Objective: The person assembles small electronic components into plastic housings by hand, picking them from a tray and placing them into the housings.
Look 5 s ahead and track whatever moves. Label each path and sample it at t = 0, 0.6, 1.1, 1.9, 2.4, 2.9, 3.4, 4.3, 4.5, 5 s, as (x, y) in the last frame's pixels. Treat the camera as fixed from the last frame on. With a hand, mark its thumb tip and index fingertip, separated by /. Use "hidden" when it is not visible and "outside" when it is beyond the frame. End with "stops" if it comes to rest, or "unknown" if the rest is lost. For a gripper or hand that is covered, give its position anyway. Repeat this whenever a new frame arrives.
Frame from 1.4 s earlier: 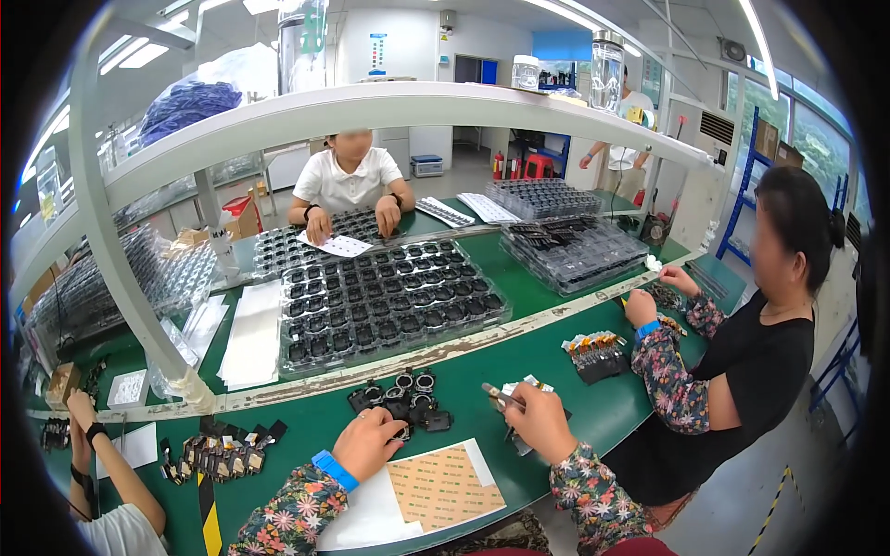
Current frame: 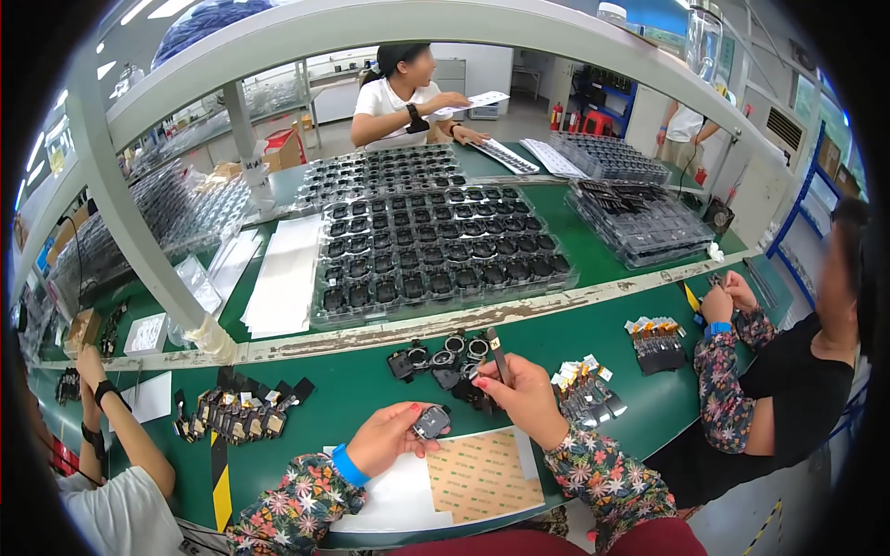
black plastic watch housing: (432, 423) (421, 429) (430, 444) (432, 413) (423, 434) (432, 423) (434, 428) (439, 432) stops
metal tweezers: (502, 367) (503, 370) (489, 381) (494, 386) (493, 406) (480, 425) (464, 452) (448, 464) stops
flex cable component with black tab: (484, 389) (482, 399) (473, 407) (475, 404) (467, 422) (455, 416) (448, 430) (463, 434) stops
left hand: (416, 409)/(437, 411) (428, 436)/(440, 409) (431, 436)/(432, 425) (421, 419)/(431, 394) (415, 425)/(409, 419) (436, 437)/(452, 423) (431, 443)/(446, 426) (431, 445)/(441, 435) stops
right hand: (479, 380)/(482, 372) (480, 385)/(480, 377) (471, 396)/(470, 395) (476, 404)/(474, 391) (476, 422)/(469, 407) (477, 425)/(464, 409) (473, 442)/(449, 429) (475, 452)/(445, 434) stops

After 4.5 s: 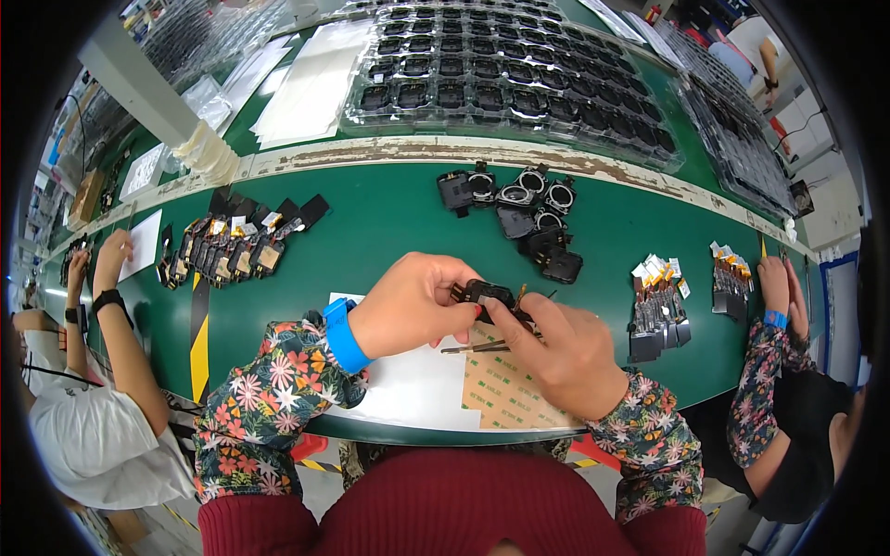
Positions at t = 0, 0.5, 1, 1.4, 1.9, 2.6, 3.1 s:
black plastic watch housing: (488, 296) (482, 299) (464, 290) (526, 287) (524, 293) (535, 294) (532, 281)
metal tweezers: (489, 347) (486, 350) (643, 261) (621, 308) (613, 309) (631, 274) (627, 289)
flex cable component with black tab: (523, 309) (518, 309) (510, 309) (569, 296) (562, 305) (569, 299) (566, 287)
small tan adhesive square: hidden hidden hidden hidden hidden (569, 307) (539, 298)
left hand: (471, 314)/(487, 303) (470, 308)/(481, 303) (458, 294)/(468, 291) (519, 285)/(526, 284) (522, 293)/(527, 291) (532, 301)/(541, 291) (533, 293)/(539, 278)
right hand: (526, 336)/(499, 304) (519, 336)/(493, 309) (619, 272)/(605, 273) (598, 328)/(596, 321) (590, 336)/(584, 329) (639, 261)/(624, 258) (608, 277)/(601, 263)

